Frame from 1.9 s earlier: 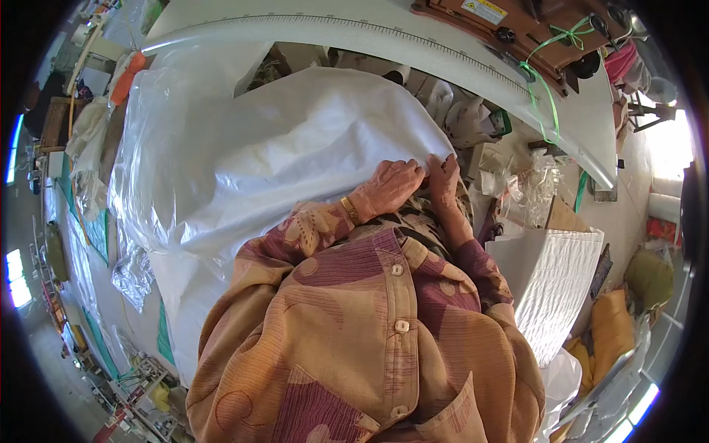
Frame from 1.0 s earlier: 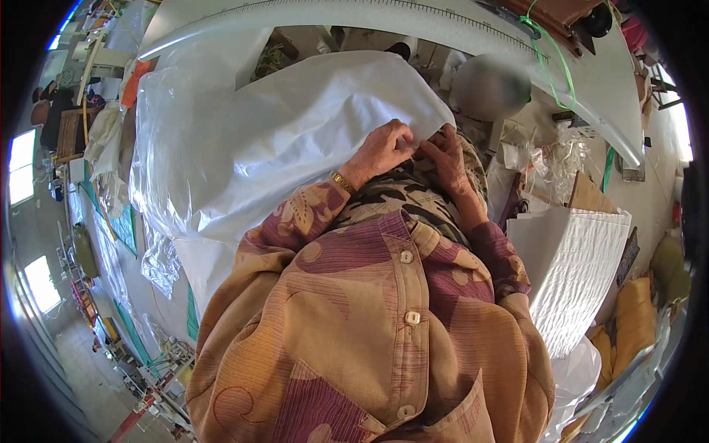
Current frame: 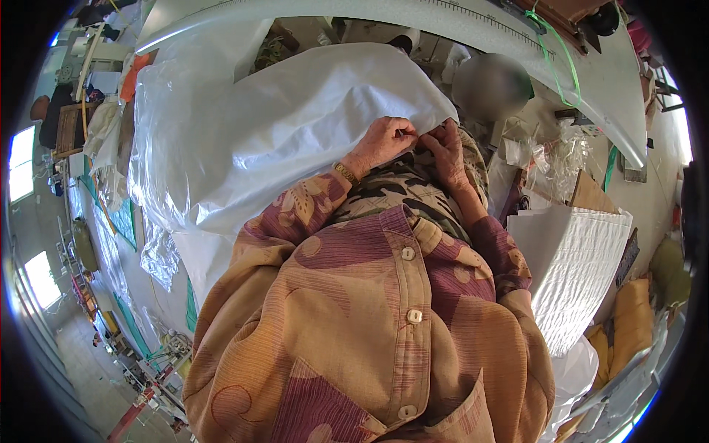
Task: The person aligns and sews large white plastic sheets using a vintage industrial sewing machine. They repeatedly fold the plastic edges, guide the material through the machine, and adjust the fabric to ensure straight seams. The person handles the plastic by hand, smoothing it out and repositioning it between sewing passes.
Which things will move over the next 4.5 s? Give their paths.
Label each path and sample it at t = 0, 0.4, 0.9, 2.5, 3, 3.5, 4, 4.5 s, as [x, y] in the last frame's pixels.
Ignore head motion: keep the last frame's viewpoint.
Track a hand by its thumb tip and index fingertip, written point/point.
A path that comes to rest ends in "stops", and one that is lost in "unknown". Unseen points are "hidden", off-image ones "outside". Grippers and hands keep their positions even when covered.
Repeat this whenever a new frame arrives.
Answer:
white woven plastic sheet: [305, 125] [304, 127] [306, 126] [313, 55] [340, 54] [423, 59] [367, 73] [352, 84]
right hand: [424, 137]/[429, 125] [424, 138]/[429, 126] [422, 138]/[429, 127] [547, 185]/[540, 183] [547, 211]/[550, 159] [540, 284]/[539, 277] [520, 183]/[530, 196] [508, 126]/[512, 98]

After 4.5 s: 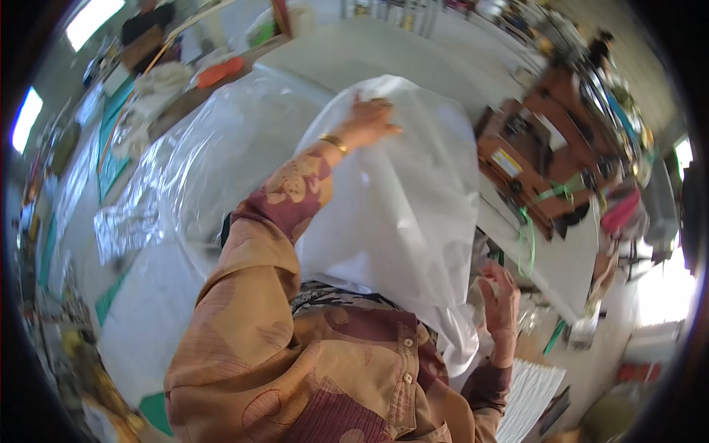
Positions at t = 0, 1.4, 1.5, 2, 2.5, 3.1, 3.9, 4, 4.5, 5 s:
white woven plastic sheet: [388, 216] [367, 204] [368, 203] [336, 185] [384, 204] stops
clear plastic liner sheet: [238, 144] [238, 144] [215, 148] [275, 169] [399, 149] [419, 220] [389, 223] [387, 223] [387, 220] [402, 232]
left hand: [399, 130]/[388, 112] [188, 200]/[180, 194] [177, 187]/[167, 179] [330, 207]/[344, 169] [428, 305]/[468, 273] [249, 152]/[240, 123] [180, 155]/[169, 137] [181, 154]/[170, 137] [189, 152]/[178, 136] [176, 149]/[166, 138]
right hand: [479, 281]/[489, 264] [389, 116]/[392, 110] [390, 117]/[394, 110] [314, 120]/[317, 97] [421, 176]/[430, 151] [373, 321]/[364, 289] [461, 276]/[491, 255] [511, 284]/[521, 272] [484, 282]/[476, 275] [498, 294]/[493, 293]

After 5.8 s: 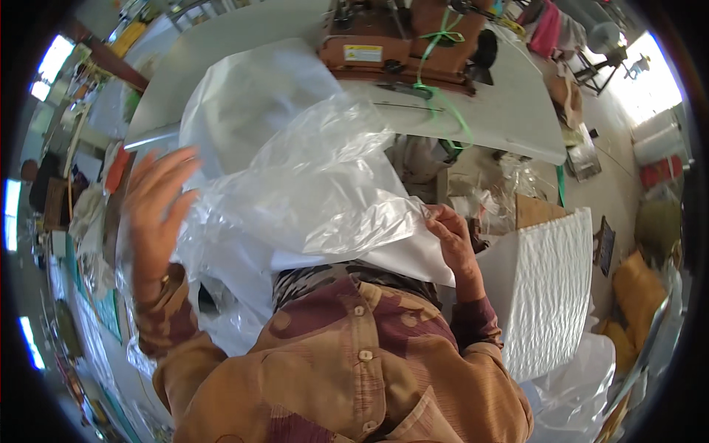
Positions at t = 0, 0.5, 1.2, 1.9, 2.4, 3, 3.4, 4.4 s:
clear plastic liner sheet: [294, 205] [303, 204] [317, 169] [285, 185] [274, 186] [264, 169] [265, 175] [304, 165]
left hand: [186, 193]/[190, 162] [324, 158]/[322, 146] [270, 95]/[271, 123] [274, 99]/[266, 50] [267, 62]/[266, 73] [223, 39]/[229, 51] [221, 46]/[219, 58] [277, 53]/[275, 57]
right hand: [428, 220]/[430, 225] [414, 241]/[421, 233] [393, 89]/[396, 62] [306, 63]/[324, 81] [309, 83]/[322, 46] [313, 146]/[316, 142] [288, 128]/[283, 127] [278, 89]/[281, 84]

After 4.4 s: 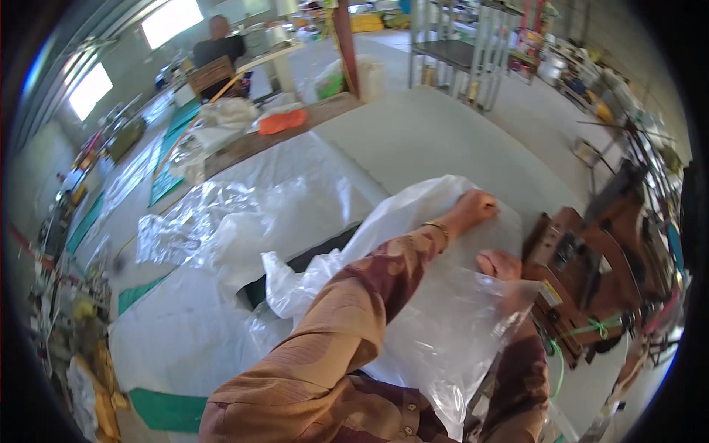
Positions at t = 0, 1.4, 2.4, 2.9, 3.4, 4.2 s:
white woven plastic sheet: [421, 288] [421, 288] [421, 288] [421, 288] [421, 288] [443, 316]
left hand: [496, 210]/[491, 209] [482, 219]/[473, 219] [481, 220]/[471, 219] [482, 216]/[474, 220] [470, 216]/[472, 221] [492, 212]/[486, 208]

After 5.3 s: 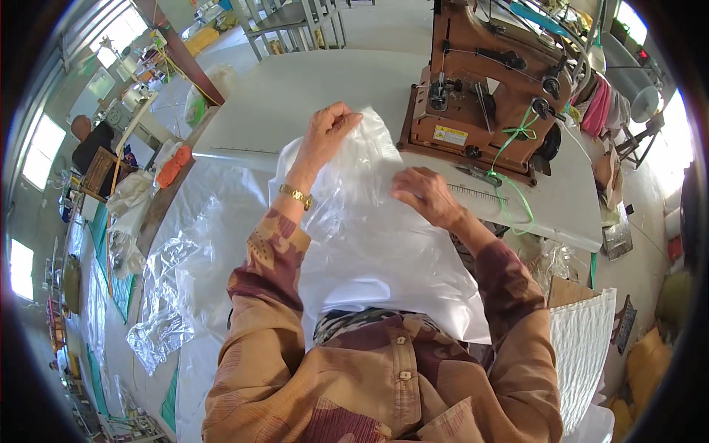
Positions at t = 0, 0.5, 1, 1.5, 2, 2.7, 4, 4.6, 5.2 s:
white woven plastic sheet: [366, 238] [367, 280] [372, 296] [370, 301] [363, 301] [372, 296] [404, 223] [405, 226] [400, 228]
clear plastic liner sheet: [360, 216] [374, 253] [378, 269] [374, 273] [365, 273] [374, 277] [409, 216] stops
left hand: [361, 116]/[346, 126] [391, 143]/[368, 155] [399, 158]/[381, 172] [397, 151]/[370, 164] [400, 156]/[389, 174] [418, 162]/[409, 177] [431, 103]/[422, 102] [420, 94]/[414, 93] [417, 101]/[414, 96]
right hand: [393, 195]/[397, 182] [395, 196]/[414, 176] [411, 184]/[415, 190] [399, 176]/[424, 196] [408, 200]/[418, 180] [424, 212]/[418, 177] [439, 135]/[435, 120] [442, 130]/[437, 109] [441, 130]/[433, 106]

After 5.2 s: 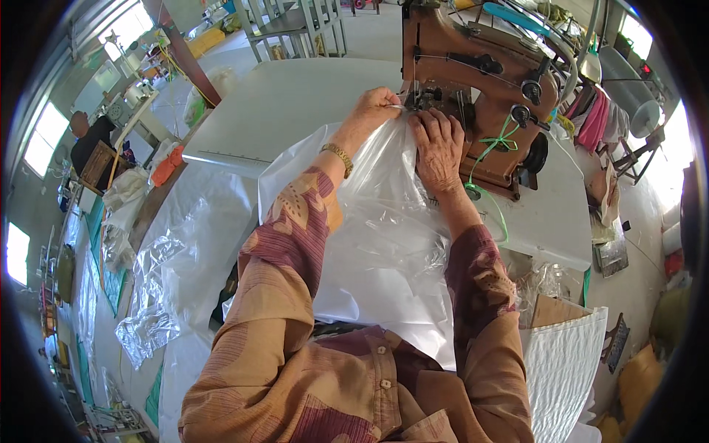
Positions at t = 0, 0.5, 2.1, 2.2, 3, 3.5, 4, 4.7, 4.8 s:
white woven plastic sheet: [371, 238] [377, 229] [356, 247] [355, 255] [349, 291] [349, 291] [349, 291] [323, 289] [325, 287]
clear plastic liner sheet: [382, 227] [379, 221] [316, 240] [310, 246] [305, 257] [301, 267] stops
left hand: [401, 111]/[399, 105] [396, 109]/[395, 105] [244, 335]/[249, 334] [226, 344]/[231, 344] [371, 296]/[355, 265] [369, 288]/[351, 281] [354, 281]/[351, 283] [367, 290]/[366, 288] [367, 289]/[365, 285]
right hand: [422, 141]/[414, 116] [418, 137]/[416, 116] [421, 138]/[420, 115] [420, 137]/[418, 115] [356, 290]/[361, 276] [356, 307]/[355, 295] [421, 264]/[438, 250] [354, 341]/[366, 339] [351, 342]/[363, 341]

